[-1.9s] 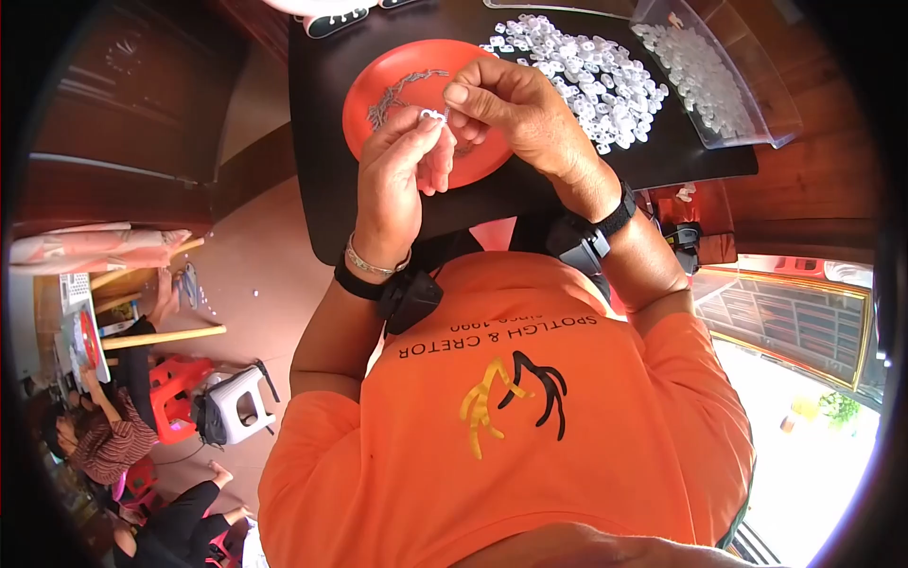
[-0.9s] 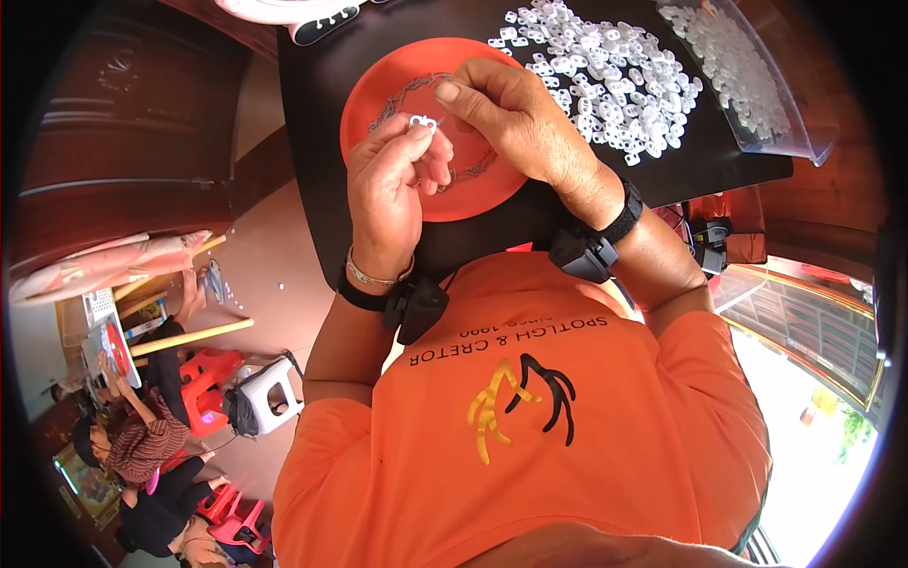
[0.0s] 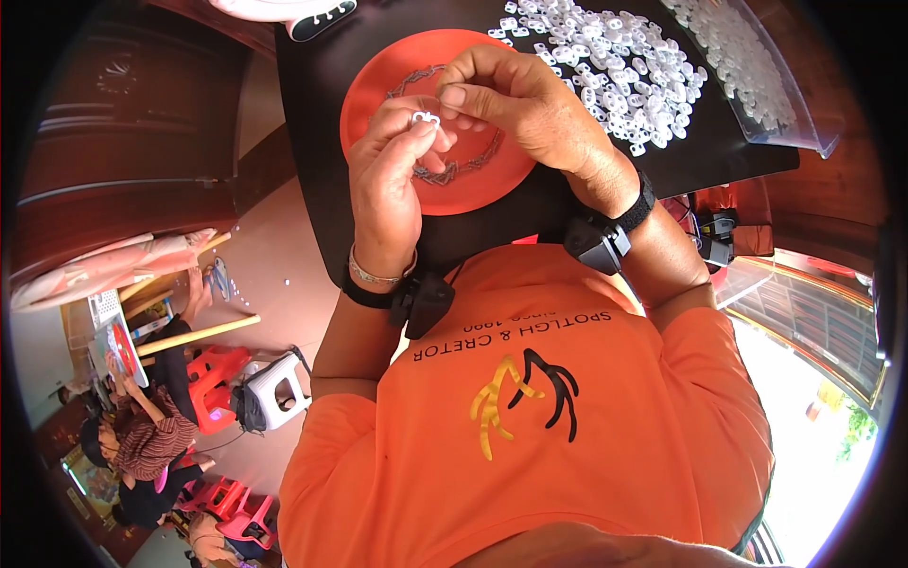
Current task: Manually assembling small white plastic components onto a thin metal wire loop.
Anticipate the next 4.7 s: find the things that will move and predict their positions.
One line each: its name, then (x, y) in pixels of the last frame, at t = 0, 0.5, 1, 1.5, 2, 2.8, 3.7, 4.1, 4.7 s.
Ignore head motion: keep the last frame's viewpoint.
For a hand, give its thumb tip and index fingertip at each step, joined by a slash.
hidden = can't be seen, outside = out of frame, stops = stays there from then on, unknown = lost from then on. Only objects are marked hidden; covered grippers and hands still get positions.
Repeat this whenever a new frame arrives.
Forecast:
white plastic two-hole cap: hidden hidden hidden hidden (622, 73) (446, 99) (452, 139) (455, 87) (447, 96)
left hand: (421, 122)/(441, 129) (432, 127)/(444, 146) (443, 133)/(444, 155) (433, 125)/(443, 156) (420, 120)/(444, 125) (421, 125)/(443, 145) (414, 133)/(433, 157) (425, 124)/(443, 149) (431, 125)/(449, 149)
right hand: (446, 93)/(445, 102) (449, 106)/(443, 122) (443, 111)/(453, 128) (500, 74)/(504, 77) (619, 77)/(618, 68) (465, 99)/(448, 89) (465, 138)/(452, 126) (465, 86)/(459, 78) (461, 92)/(449, 82)

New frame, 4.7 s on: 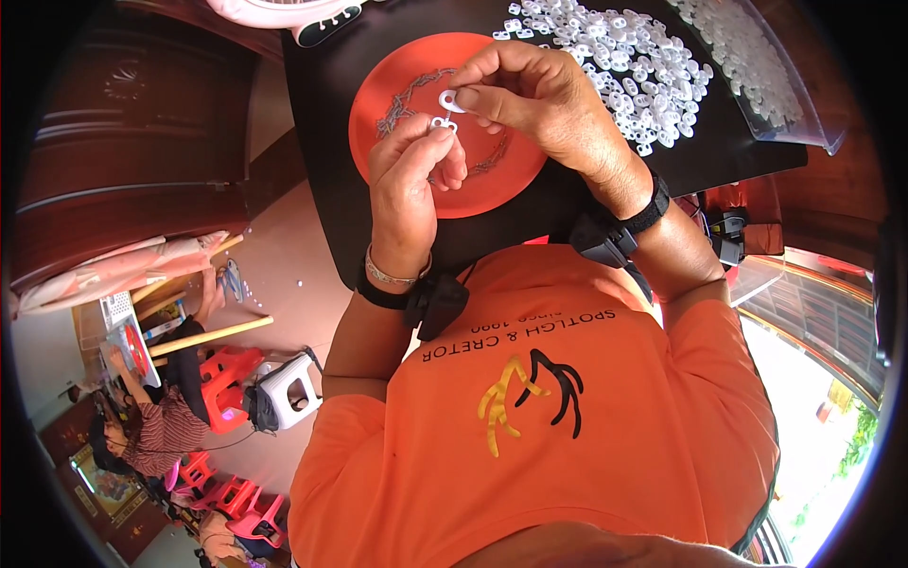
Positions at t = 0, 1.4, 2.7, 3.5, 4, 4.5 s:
white plastic two-hole cap: (451, 101) (447, 115) (447, 118) (453, 120) (453, 122) (446, 128)
left hand: (437, 130)/(455, 153) (440, 128)/(459, 143) (431, 129)/(463, 136) (436, 116)/(462, 126) (422, 117)/(452, 132) (424, 122)/(448, 128)
right hand: (464, 97)/(452, 87) (460, 119)/(452, 112) (460, 138)/(450, 110) (452, 147)/(435, 103) (450, 146)/(442, 120) (453, 147)/(444, 122)

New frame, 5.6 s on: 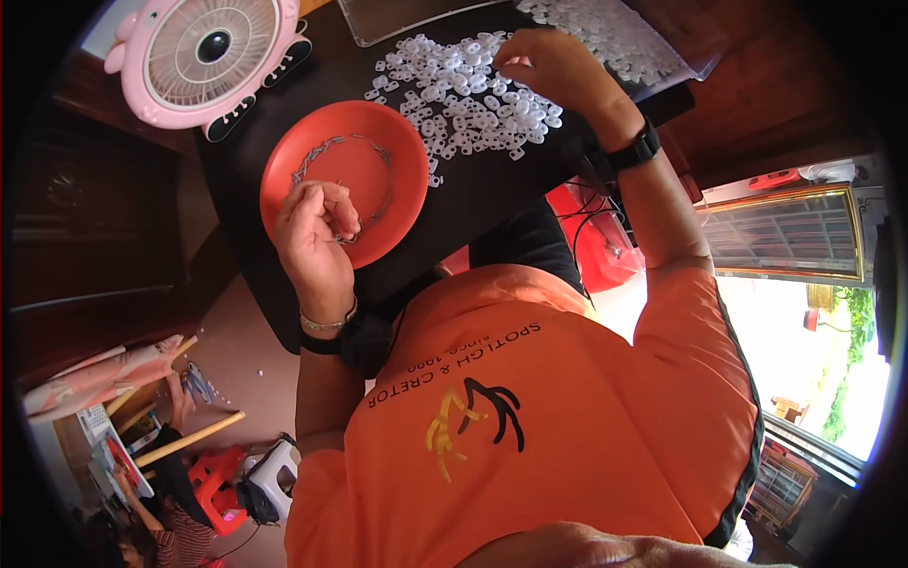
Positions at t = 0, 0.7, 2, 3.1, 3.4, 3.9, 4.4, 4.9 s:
small white plastic insert: hidden hidden hidden (296, 189) (296, 190) (278, 200) stops
left hand: (307, 190)/(338, 195) (320, 185)/(354, 194) (275, 203)/(297, 201) (283, 195)/(311, 189) (285, 196)/(310, 193) (267, 209)/(290, 203) stops
right hand: (505, 68)/(501, 59) (437, 84)/(434, 80) (347, 170)/(341, 162) (311, 185)/(300, 185) (313, 185)/(306, 184) (354, 228)/(339, 223) (344, 226)/(332, 219) (336, 185)/(327, 182)

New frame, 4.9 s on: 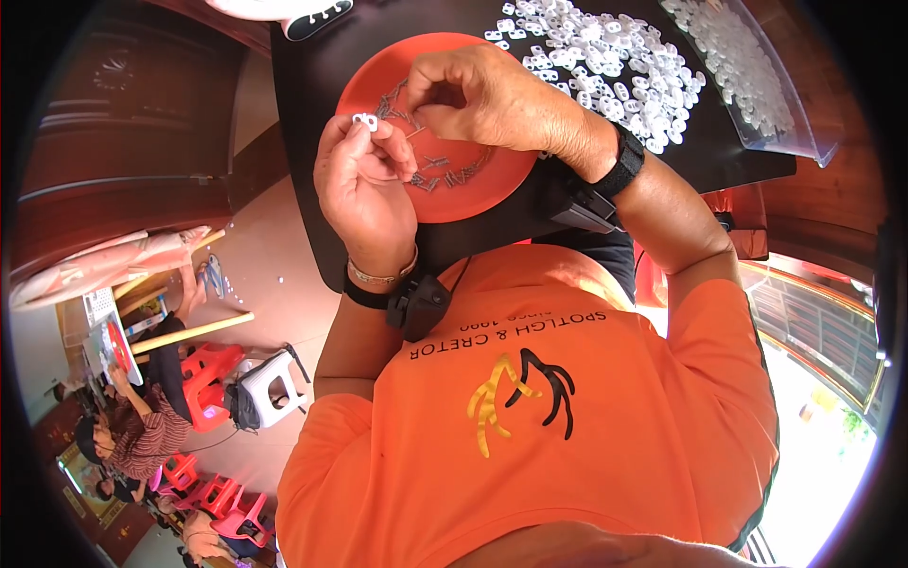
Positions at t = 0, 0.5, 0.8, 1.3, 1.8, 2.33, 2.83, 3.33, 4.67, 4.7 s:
small white plastic insert: (366, 121) (385, 117) (393, 113) (403, 118) stops
left hand: (351, 127)/(377, 128) (369, 120)/(397, 126) (382, 118)/(409, 128) (393, 122)/(415, 138) (398, 121)/(420, 134) (399, 121)/(419, 130) (397, 117)/(418, 128) (399, 119)/(418, 134) stops
right hand: (433, 118)/(424, 113) (417, 101)/(408, 102) (413, 120)/(414, 117) (411, 93)/(407, 102) (407, 98)/(413, 110) (408, 104)/(413, 113) (411, 103)/(414, 108) (409, 106)/(419, 112) (402, 109)/(428, 117) (402, 109)/(430, 117)

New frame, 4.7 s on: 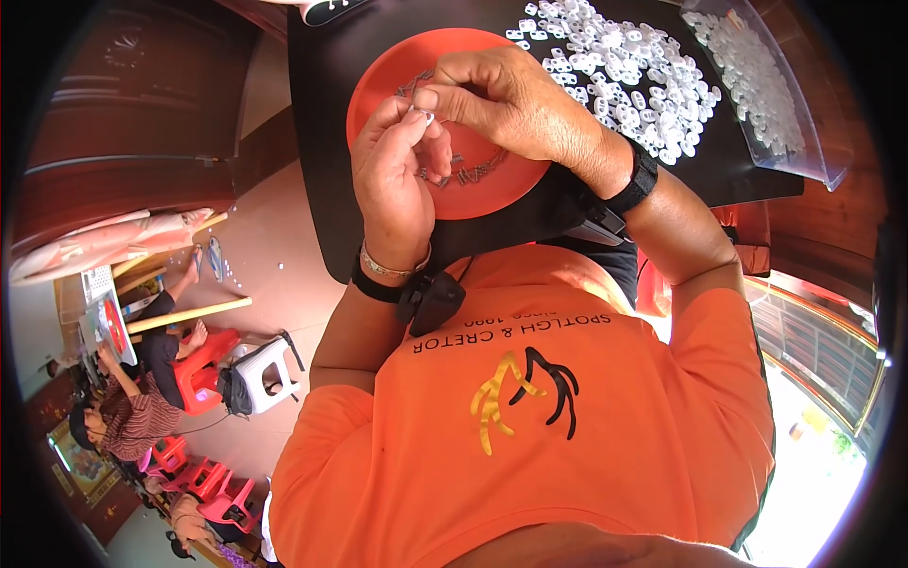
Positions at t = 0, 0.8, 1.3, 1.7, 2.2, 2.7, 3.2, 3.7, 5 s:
left hand: (410, 112)/(428, 129) (402, 110)/(426, 123) (409, 110)/(432, 127) (416, 111)/(437, 127) (418, 111)/(439, 123) (419, 114)/(442, 121) stops
right hand: (420, 102)/(447, 112) (426, 104)/(429, 106) (425, 100)/(433, 105) (426, 102)/(433, 105) (424, 100)/(439, 103) (423, 101)/(447, 104) (425, 100)/(443, 101) stops

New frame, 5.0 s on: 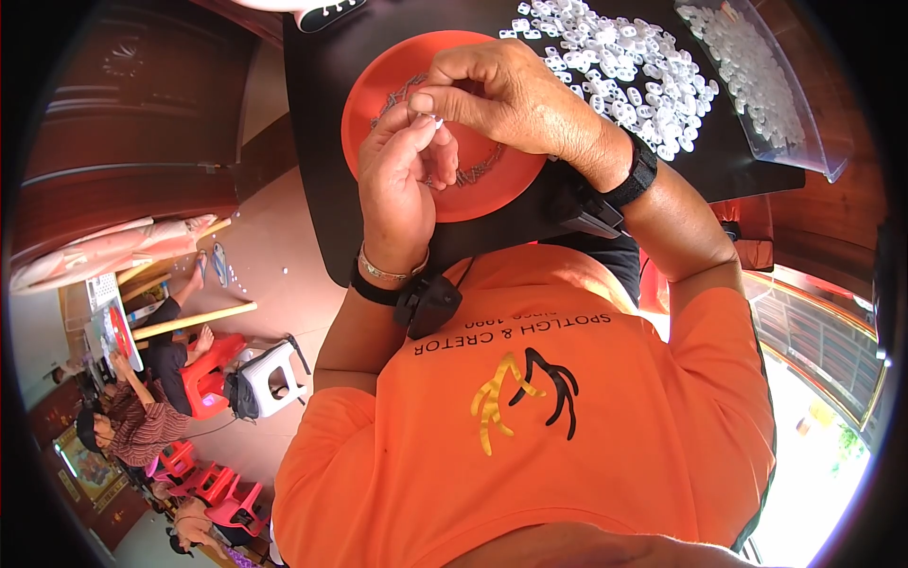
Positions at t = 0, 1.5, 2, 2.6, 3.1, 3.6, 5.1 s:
small white plastic insert: (434, 121) (417, 114) (426, 112) (429, 111) (434, 113) (432, 115) (418, 110)
right hand: (420, 103)/(437, 100) (424, 70)/(439, 93) (421, 85)/(435, 99) (416, 94)/(434, 112) (419, 95)/(432, 116) (424, 101)/(433, 110) (560, 28)/(558, 24)

